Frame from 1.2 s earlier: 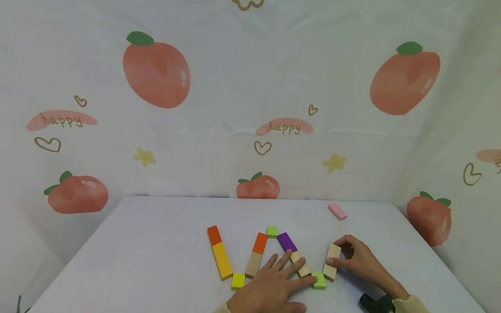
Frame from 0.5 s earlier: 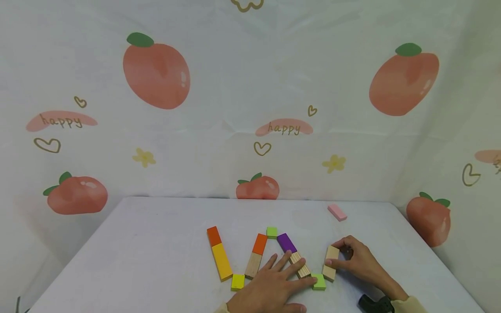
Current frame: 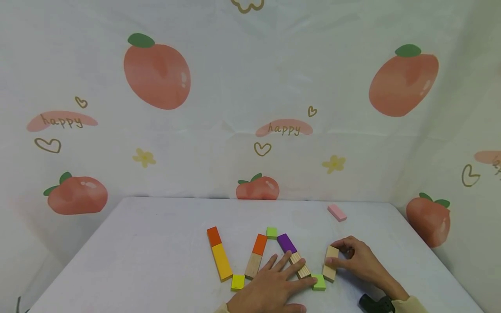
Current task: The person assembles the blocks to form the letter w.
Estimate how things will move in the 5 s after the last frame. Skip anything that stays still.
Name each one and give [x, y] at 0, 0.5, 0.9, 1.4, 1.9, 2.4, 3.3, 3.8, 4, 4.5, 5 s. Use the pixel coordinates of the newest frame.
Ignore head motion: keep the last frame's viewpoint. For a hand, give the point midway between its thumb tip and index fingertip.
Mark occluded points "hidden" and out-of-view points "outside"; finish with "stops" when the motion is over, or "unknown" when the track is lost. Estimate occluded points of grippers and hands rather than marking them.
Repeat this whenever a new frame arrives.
pink rectangular block: [337, 213] [337, 213] [337, 213] [337, 213] [337, 213] [337, 213] [337, 213] [337, 213] [337, 215] [345, 220] [346, 232]
right hand: [328, 255] [331, 249] [334, 246] [334, 246] [334, 245] [334, 245] [341, 212] [336, 214] [337, 215] [343, 220] [343, 231]

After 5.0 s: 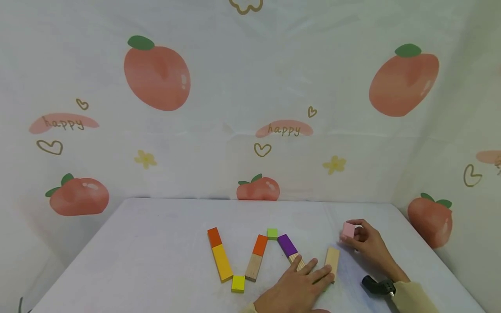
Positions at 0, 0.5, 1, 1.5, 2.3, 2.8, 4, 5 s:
pink rectangular block: [347, 232] [344, 236] [339, 236] [338, 236] [336, 237] [336, 237] [335, 238] hidden
right hand: [344, 232] [342, 233] [337, 234] [335, 235] stops

